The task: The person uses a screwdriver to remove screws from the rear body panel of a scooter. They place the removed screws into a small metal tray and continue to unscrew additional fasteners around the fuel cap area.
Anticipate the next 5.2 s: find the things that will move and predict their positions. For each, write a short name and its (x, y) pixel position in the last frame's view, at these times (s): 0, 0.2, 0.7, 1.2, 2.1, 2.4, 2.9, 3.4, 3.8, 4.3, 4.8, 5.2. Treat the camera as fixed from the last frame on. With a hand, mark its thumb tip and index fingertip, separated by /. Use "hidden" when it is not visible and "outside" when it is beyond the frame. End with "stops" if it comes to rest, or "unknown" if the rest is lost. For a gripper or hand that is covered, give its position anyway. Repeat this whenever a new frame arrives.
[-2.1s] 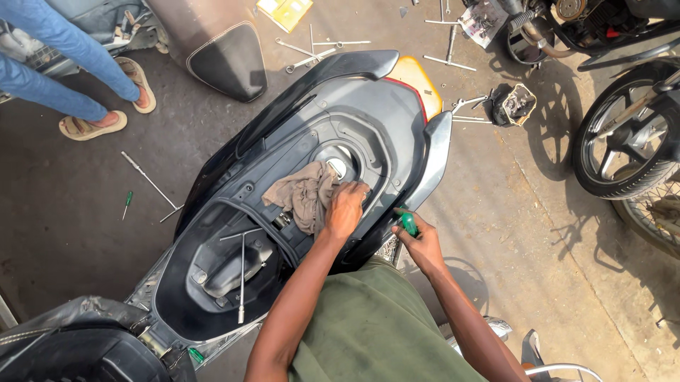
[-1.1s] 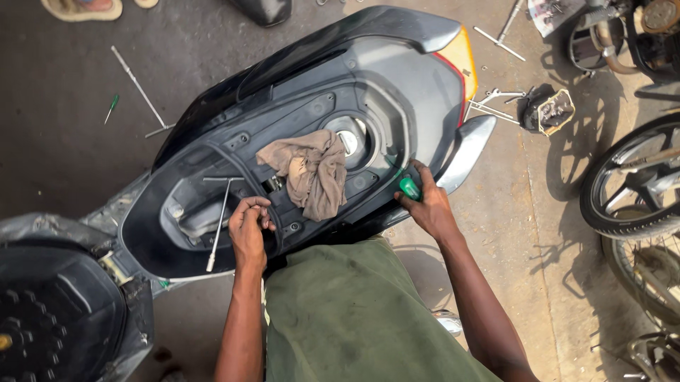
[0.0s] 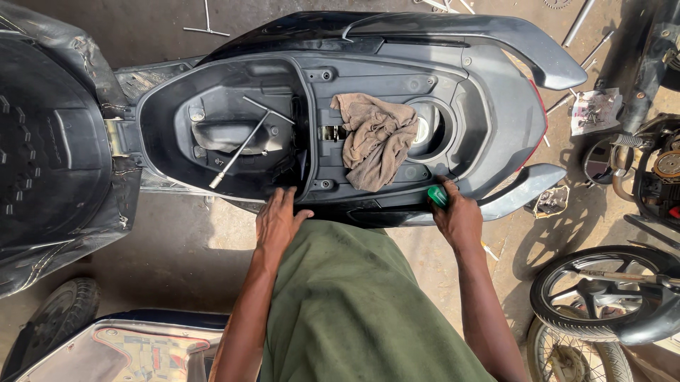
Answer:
green-handled screwdriver with yellow shaft: (437, 194) (433, 189) (437, 189) (399, 231) (368, 241) (366, 238) (359, 234) (358, 233) (360, 233) (363, 230) (401, 165) (416, 162)
right hand: (429, 198)/(441, 176) (430, 196)/(437, 176) (429, 191)/(440, 183) (390, 236)/(394, 217) (367, 250)/(364, 227) (361, 246)/(362, 227) (357, 242)/(359, 229) (358, 242)/(358, 229) (357, 241)/(358, 230) (358, 240)/(366, 221) (394, 180)/(421, 150) (407, 176)/(431, 149)

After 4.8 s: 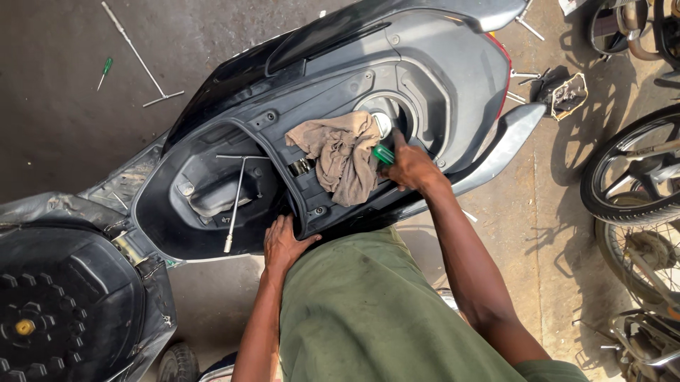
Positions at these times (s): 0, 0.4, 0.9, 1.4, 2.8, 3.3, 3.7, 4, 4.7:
green-handled screwdriver with yellow shaft: (384, 155) (396, 148) (399, 155) (329, 197) (455, 244) (459, 312) (477, 295) (518, 245) (499, 202)
left hand: (322, 238)/(291, 213) (325, 238)/(294, 213) (329, 236)/(298, 210) (334, 232)/(303, 204) (268, 192)/(282, 186) (344, 208)/(347, 198) (334, 217)/(332, 210) (326, 219)/(322, 212) (384, 164)/(392, 157)
right hand: (382, 175)/(398, 131) (392, 166)/(406, 127) (375, 165)/(389, 160) (335, 214)/(320, 201) (446, 252)/(452, 241) (454, 316)/(461, 307) (478, 301)/(480, 289) (535, 259)/(532, 250) (512, 208)/(508, 198)

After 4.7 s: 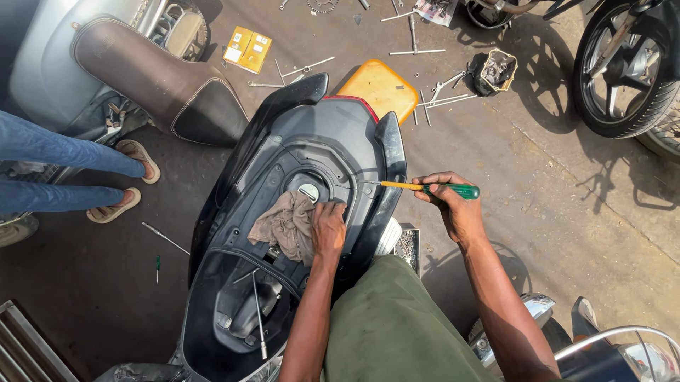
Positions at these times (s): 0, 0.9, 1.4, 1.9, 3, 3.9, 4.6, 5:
green-handled screwdriver with yellow shaft: (423, 188) (437, 186) (372, 197) (365, 193) (356, 190) (345, 187) (356, 187) (348, 194)
left hand: (341, 213)/(344, 204) (344, 205)/(338, 204) (346, 204)/(342, 200) (346, 202)/(343, 200) (358, 189)/(366, 176) (343, 168)/(358, 182) (353, 183)/(358, 176) (350, 191)/(350, 179)
right hand: (434, 186)/(427, 181) (447, 185)/(441, 180) (376, 202)/(377, 190) (371, 198)/(370, 184) (357, 191)/(352, 181) (347, 202)/(345, 180) (349, 196)/(358, 182) (352, 200)/(344, 185)

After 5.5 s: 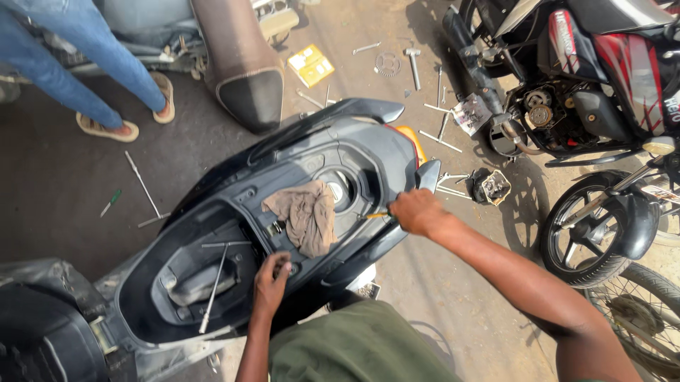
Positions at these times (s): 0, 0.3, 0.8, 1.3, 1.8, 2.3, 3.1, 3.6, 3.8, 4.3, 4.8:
green-handled screwdriver with yellow shaft: (389, 214) (381, 238) (380, 289) (357, 277) (354, 281) (379, 272) (420, 256) (392, 283) (407, 281) (380, 225) (325, 211)
left hand: (291, 261)/(288, 251) (313, 296)/(313, 261) (333, 254)/(335, 234) (328, 293)/(316, 245) (340, 265)/(321, 228) (339, 250)/(324, 220) (331, 243)/(323, 216) (327, 245)/(326, 219) (320, 258)/(323, 232) (280, 248)/(283, 238) (213, 303)/(211, 294)
right hand: (403, 214)/(400, 212) (399, 254)/(381, 234) (359, 279)/(356, 278) (337, 272)/(341, 267) (336, 274)/(340, 290) (392, 277)/(394, 287) (426, 244)/(414, 229) (374, 284)/(377, 267) (392, 293)/(399, 270) (372, 238)/(383, 214) (322, 222)/(327, 208)

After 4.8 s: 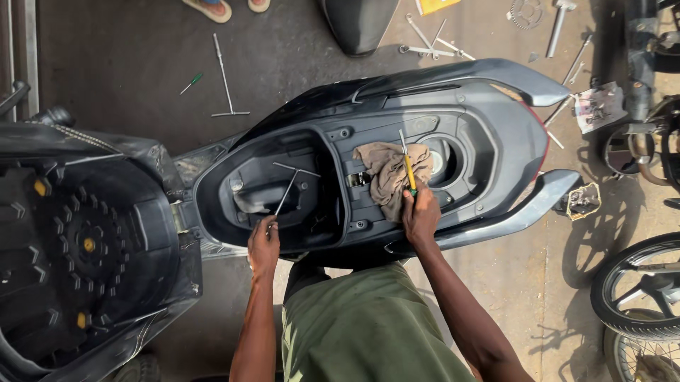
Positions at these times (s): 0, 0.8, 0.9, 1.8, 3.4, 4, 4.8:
green-handled screwdriver with yellow shaft: (411, 178) (404, 181) (404, 180) (399, 181) (400, 187) (400, 188) (432, 208)
left hand: (274, 223)/(274, 214) (302, 207)/(308, 198) (308, 202)/(311, 193) (349, 236)/(357, 227) (350, 237)/(353, 233) (350, 237)/(358, 234) unknown
right hand: (404, 188)/(414, 176) (405, 198)/(414, 190) (404, 197)/(414, 189) (397, 200)/(407, 189) (394, 202)/(403, 193) (395, 202)/(405, 193) (396, 201)/(417, 176)

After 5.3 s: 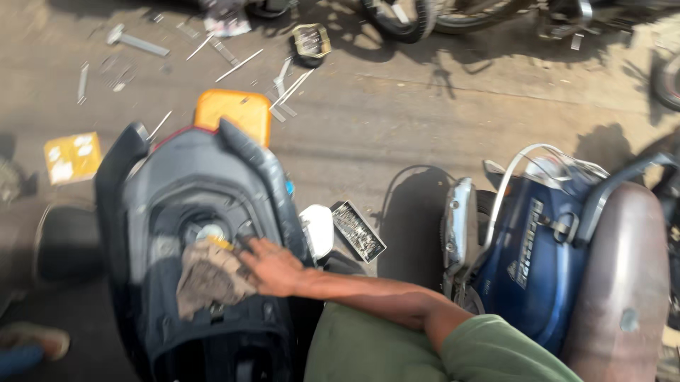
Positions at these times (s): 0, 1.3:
green-handled screwdriver with yellow shaft: (225, 245) (223, 264)
left hand: (228, 356)/(242, 369) (274, 313)/(263, 307)
right hand: (250, 281)/(237, 252) (269, 322)/(267, 313)

